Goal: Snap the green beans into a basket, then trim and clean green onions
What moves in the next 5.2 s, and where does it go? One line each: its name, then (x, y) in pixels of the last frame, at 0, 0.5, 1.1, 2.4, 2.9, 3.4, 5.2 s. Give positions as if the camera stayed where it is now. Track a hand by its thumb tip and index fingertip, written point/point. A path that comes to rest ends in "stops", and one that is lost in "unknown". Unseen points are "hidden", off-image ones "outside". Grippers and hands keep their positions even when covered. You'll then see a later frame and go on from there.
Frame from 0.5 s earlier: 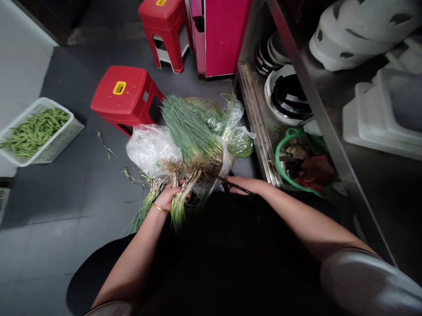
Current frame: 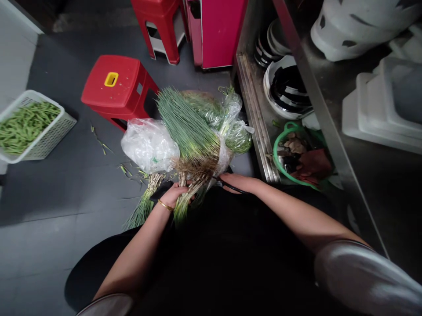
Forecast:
black-handled scissors: (226, 183) (224, 185) (226, 179) (227, 170) (221, 175) (226, 161) hidden
bunch of green onions: (184, 195) (184, 197) (184, 193) (94, 194) (116, 198) (133, 201) (133, 201)
left hand: (191, 190)/(193, 183) (197, 195)/(192, 197) (194, 189)/(191, 189) (81, 189)/(81, 187) unknown
right hand: (223, 188)/(220, 183) (219, 189)/(219, 187) (221, 184)/(220, 179) (220, 173)/(222, 174) (213, 177)/(216, 177) (216, 163)/(217, 162) unknown

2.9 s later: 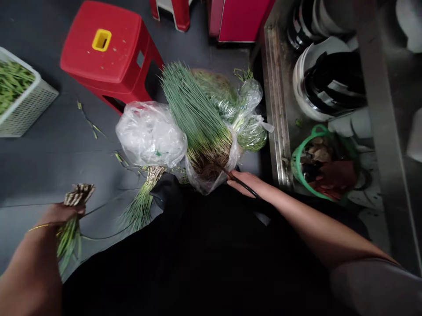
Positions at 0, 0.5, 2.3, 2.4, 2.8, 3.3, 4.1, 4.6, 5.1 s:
black-handled scissors: (236, 180) (247, 166) hidden (240, 174) (241, 173) (238, 177) (240, 184) stops
bunch of green onions: (110, 194) (129, 196) (129, 196) (129, 196) (129, 196) (129, 196) (129, 196) (129, 196) hidden
bunch of green onions: hidden hidden (192, 174) (193, 172) (206, 180) (199, 184) hidden hidden (141, 194)
right hand: (228, 182)/(230, 180) (236, 168)/(235, 165) unknown

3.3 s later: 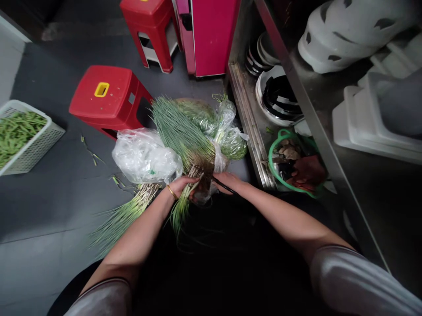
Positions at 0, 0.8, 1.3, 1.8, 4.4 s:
bunch of green onions: (186, 193) hidden hidden (136, 208) (129, 217)
right hand: (212, 182)/(214, 181) (218, 188)/(220, 186) (215, 189)/(218, 184) stops

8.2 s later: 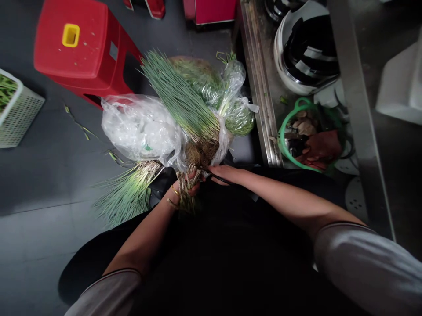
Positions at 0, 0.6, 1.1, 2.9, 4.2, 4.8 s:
black-handled scissors: (216, 176) (216, 178) (220, 170) (238, 153) (237, 148) (243, 160)
bunch of green onions: (187, 184) (190, 189) (187, 188) hidden (125, 192) (125, 192)
bunch of green onions: hidden hidden hidden hidden (173, 120) (82, 87)
right hand: (212, 178)/(208, 173) (209, 180)/(207, 179) (210, 172)/(211, 172) (229, 148)/(227, 142) (231, 146)/(224, 147) (234, 167)/(228, 159)

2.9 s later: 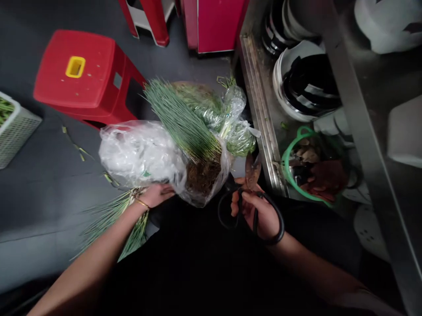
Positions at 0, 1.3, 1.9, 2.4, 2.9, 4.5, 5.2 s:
black-handled scissors: (251, 197) (248, 189) (257, 208) (231, 219) hidden (217, 216) (217, 220)
bunch of green onions: hidden (177, 148) hidden (188, 278) (190, 262) hidden (124, 211)
right hand: (241, 193)/(237, 181) (242, 188)/(233, 185) (248, 218)/(241, 206) (226, 221)/(219, 211) unknown

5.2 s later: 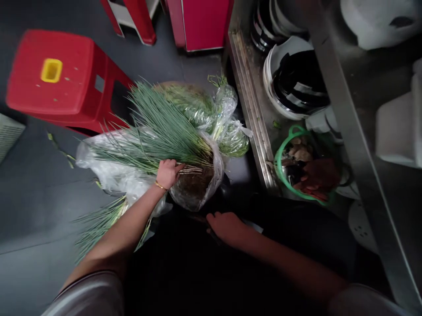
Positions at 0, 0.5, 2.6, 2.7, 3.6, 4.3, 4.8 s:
black-handled scissors: (210, 226) (220, 226) (222, 216) (225, 212) (214, 215) (218, 220) (219, 211)
bunch of green onions: (153, 165) (121, 241) outside outside (116, 223) hidden hidden
bunch of green onions: hidden hidden hidden hidden (172, 150) (128, 196) (154, 199)
left hand: (178, 172)/(183, 167) (135, 207)/(137, 185) (137, 248)/(135, 226) unknown
right hand: (209, 229)/(210, 223) (216, 229)/(208, 215) (214, 215)/(213, 212) (214, 212)/(215, 209) (206, 217)/(205, 211) (207, 222)/(205, 217) (210, 208)/(212, 204)

